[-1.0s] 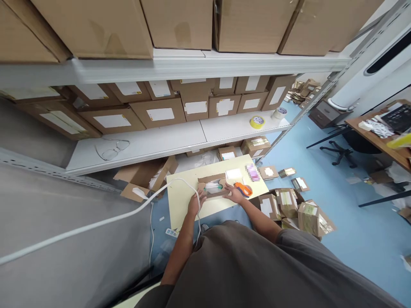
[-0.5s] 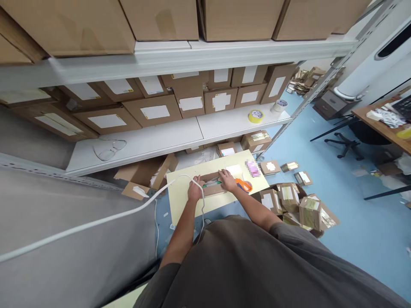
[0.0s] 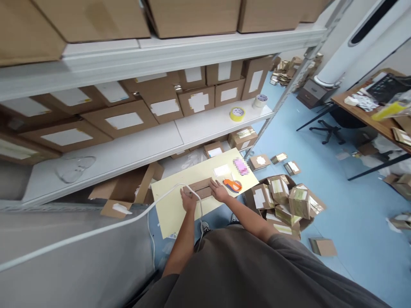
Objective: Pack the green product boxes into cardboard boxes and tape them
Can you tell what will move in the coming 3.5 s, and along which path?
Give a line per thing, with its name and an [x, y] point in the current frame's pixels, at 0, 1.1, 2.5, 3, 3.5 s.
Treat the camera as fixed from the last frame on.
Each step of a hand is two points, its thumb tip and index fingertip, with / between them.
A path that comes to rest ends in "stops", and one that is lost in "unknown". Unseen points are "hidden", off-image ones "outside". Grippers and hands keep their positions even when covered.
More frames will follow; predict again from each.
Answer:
orange and blue tape dispenser: [232, 185] [225, 182] [206, 187] stops
left hand: [193, 191]/[182, 189] [193, 192]/[184, 189] [180, 189]/[182, 192] [182, 192]/[185, 196] [188, 191]/[189, 192]
right hand: [213, 192]/[209, 184] [228, 188]/[226, 181] [207, 189]/[212, 188] stops

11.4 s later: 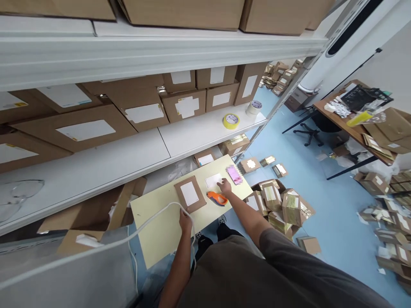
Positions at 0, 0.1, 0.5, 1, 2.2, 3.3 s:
white shipping label: [214, 181] [214, 180] [213, 181] [216, 178] [215, 189] [211, 197]
right hand: [216, 184]/[220, 180] [216, 181]/[221, 178] [216, 182]/[220, 176] [220, 180]/[223, 178] [221, 188]/[219, 186] [221, 189]/[219, 188]

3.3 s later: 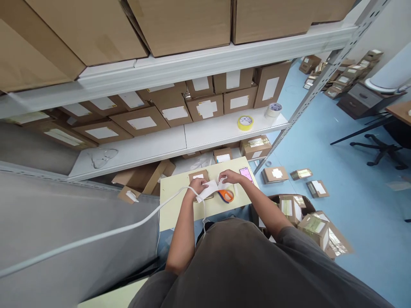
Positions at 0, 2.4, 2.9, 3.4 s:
white shipping label: [211, 187] [225, 181] [214, 182] [149, 187]
white label backing paper: hidden hidden [178, 178] [126, 209]
left hand: [207, 186]/[206, 187] [224, 181]/[223, 183] [172, 181]/[177, 184] [116, 213]/[123, 213]
right hand: [222, 183]/[220, 182] [224, 181]/[227, 184] [219, 184]/[225, 186] [144, 185]/[153, 183]

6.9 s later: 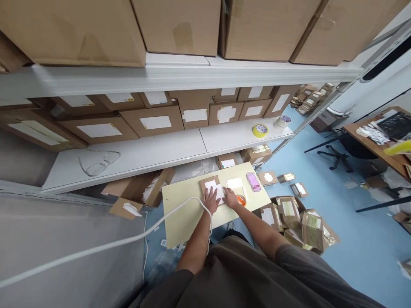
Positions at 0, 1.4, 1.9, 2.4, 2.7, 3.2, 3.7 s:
small brown cardboard box: [213, 190] [228, 177] [316, 208] [310, 208] [307, 210] stops
left hand: [220, 197]/[217, 190] [234, 191]/[229, 184] [311, 213]/[307, 204] [311, 211]/[306, 204] [308, 209]/[302, 201] [307, 209]/[300, 203] [307, 210]/[300, 204]
right hand: [219, 198]/[220, 191] [233, 193]/[238, 192] [317, 222]/[317, 219] [313, 217]/[309, 217] [308, 218]/[304, 219] [308, 220]/[306, 222] [308, 221]/[306, 223]

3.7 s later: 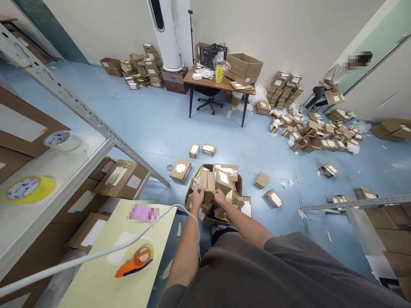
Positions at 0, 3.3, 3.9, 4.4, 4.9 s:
small brown cardboard box: [206, 183] [241, 185] [240, 186] [243, 191] [243, 191]
left hand: [202, 188]/[198, 185] [236, 195]/[235, 188] [229, 193]/[228, 188] unknown

